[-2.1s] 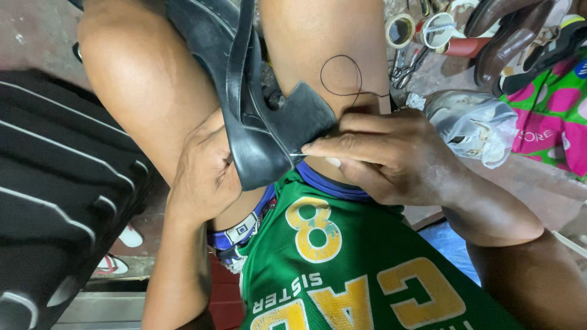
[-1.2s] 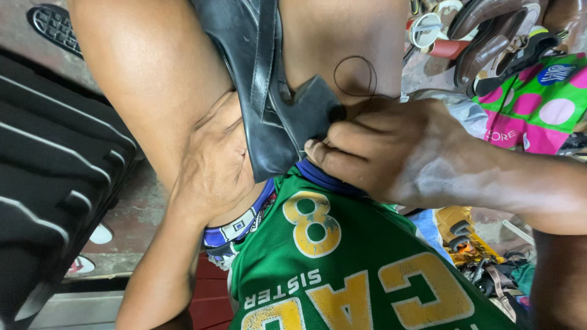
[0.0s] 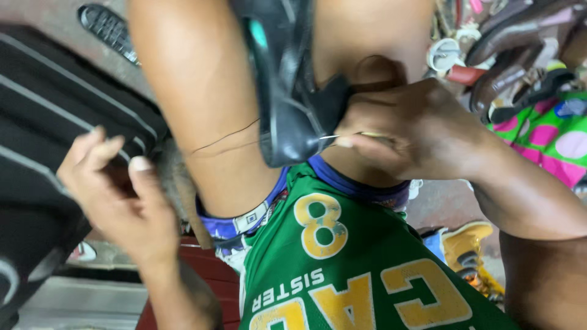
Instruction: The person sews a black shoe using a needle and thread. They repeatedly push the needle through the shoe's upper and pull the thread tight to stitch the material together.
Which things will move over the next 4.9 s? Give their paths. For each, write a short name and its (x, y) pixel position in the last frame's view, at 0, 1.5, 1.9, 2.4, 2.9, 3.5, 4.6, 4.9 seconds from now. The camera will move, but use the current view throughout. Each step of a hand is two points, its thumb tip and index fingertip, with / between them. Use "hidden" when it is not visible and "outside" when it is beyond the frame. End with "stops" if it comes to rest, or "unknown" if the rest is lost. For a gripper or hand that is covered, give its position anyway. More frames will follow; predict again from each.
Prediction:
black heeled shoe: (292, 78) (281, 76) (278, 87) (280, 90) (274, 84) (280, 69) (288, 72) (288, 72)
stitching awl needle: (353, 136) (329, 137) (321, 138) (321, 137) (379, 111) (373, 128) (330, 105) (342, 114)
black thread: (229, 139) (367, 83) (367, 81) (364, 83) (356, 85) (350, 85) (294, 170) (347, 100)
left hand: (134, 150)/(114, 136) (270, 138)/(282, 140) (269, 141)/(276, 144) (261, 140)/(279, 137) (244, 129)/(246, 120) (336, 137)/(333, 123) (335, 174)/(273, 89) (333, 174)/(264, 84)
right hand: (352, 147)/(347, 134) (350, 154)/(342, 139) (343, 158)/(334, 137) (327, 149)/(344, 136) (360, 129)/(405, 104) (349, 146)/(398, 123) (349, 117)/(349, 106) (478, 63)/(479, 58)

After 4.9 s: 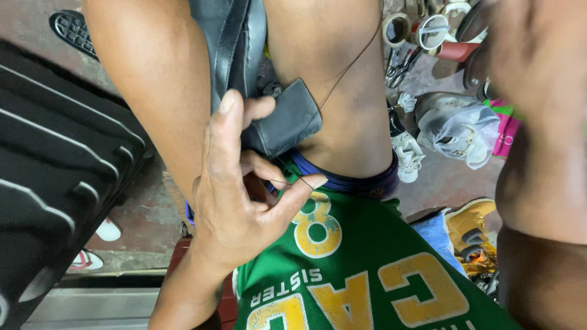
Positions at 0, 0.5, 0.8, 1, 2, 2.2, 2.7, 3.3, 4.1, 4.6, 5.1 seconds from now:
black heeled shoe: (248, 73) (248, 73) (265, 84) (263, 81) (263, 85) (262, 85) (268, 81) (268, 78) (251, 60) (262, 78) (261, 81)
stitching awl needle: (321, 114) (346, 136) (320, 135) (323, 133) (352, 134) (387, 125) (401, 132) (384, 96) (304, 78) (337, 122) (305, 143)
black thread: (330, 93) (347, 68) (358, 67) (362, 58) (367, 53) (368, 57) (361, 137) (384, 62) (374, 63) (379, 51) (378, 54)
left hand: (314, 179)/(221, 95) (204, 130)/(195, 111) (266, 139)/(257, 128) (250, 131)/(220, 142) (250, 149)/(261, 131) (255, 151)/(262, 138) (241, 138)/(225, 147) (253, 143)/(263, 135) (255, 133)/(229, 155) (257, 137)/(250, 123) (254, 129)/(245, 119)
right hand: (468, 43)/(469, 38) (343, 152)/(322, 107) (290, 173)/(293, 112) (285, 170)/(290, 111) (325, 170)/(317, 87) (354, 160)/(349, 68) (355, 148)/(367, 136) (374, 116)/(372, 137) (268, 86)/(293, 109) (359, 126)/(342, 115) (341, 147)/(313, 135)

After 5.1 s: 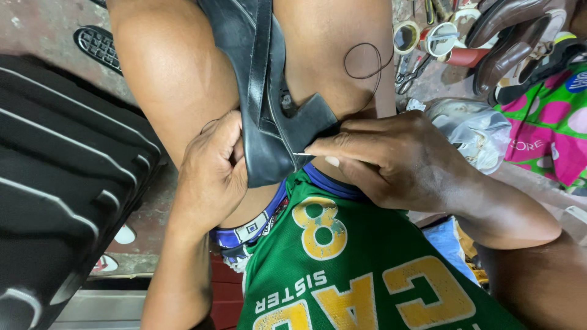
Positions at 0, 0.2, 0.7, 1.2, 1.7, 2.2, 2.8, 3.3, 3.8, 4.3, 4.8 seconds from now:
black heeled shoe: (264, 96) (263, 100) (275, 104) (274, 104) (258, 111) (269, 101) (265, 94) (277, 74) (275, 80) (271, 97) (266, 97)
stitching awl needle: (306, 154) (301, 154) (297, 160) (284, 158) (296, 158) (322, 149) (318, 143) (332, 126) (331, 133) (300, 157) (318, 137)
black thread: (374, 70) (366, 71) (363, 78) (363, 78) (201, 164) (209, 162) (199, 181) (232, 188) (301, 131) (371, 72) (362, 61)
left hand: (258, 141)/(249, 132) (253, 145)/(260, 123) (251, 148)/(267, 124) (247, 150)/(253, 136) (170, 173)/(180, 169) (112, 165)/(129, 177) (179, 179)/(163, 167) (200, 182)/(213, 192) (263, 148)/(277, 138) (257, 165)/(255, 170) (250, 158)/(241, 155)
right hand: (341, 157)/(313, 147) (336, 160)/(311, 148) (335, 167)/(311, 158) (302, 161)/(293, 153) (301, 156)/(319, 150) (312, 159)/(320, 149) (316, 154)/(321, 144) (327, 141)/(329, 125) (317, 147)/(316, 132) (309, 165)/(317, 152) (312, 159)/(310, 147)

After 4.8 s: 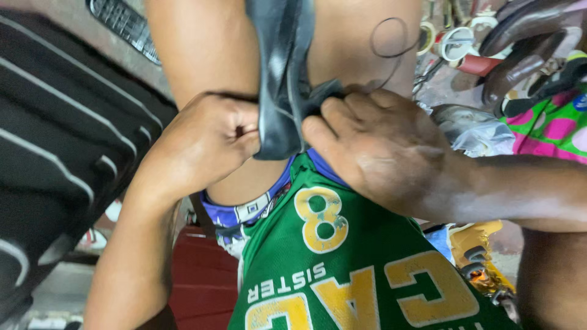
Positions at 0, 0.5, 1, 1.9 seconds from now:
black heeled shoe: (284, 78) (285, 80) (279, 69) (290, 59)
stitching awl needle: (336, 125) (355, 108) (364, 123) (323, 160)
black thread: (396, 48) (386, 45) (375, 75) (400, 73)
left hand: (259, 141)/(250, 136) (263, 137)/(275, 123) (327, 166)/(311, 139) (326, 173)/(294, 85)
right hand: (328, 147)/(328, 133) (347, 117)/(367, 95) (354, 139)/(400, 117) (321, 172)/(322, 147)

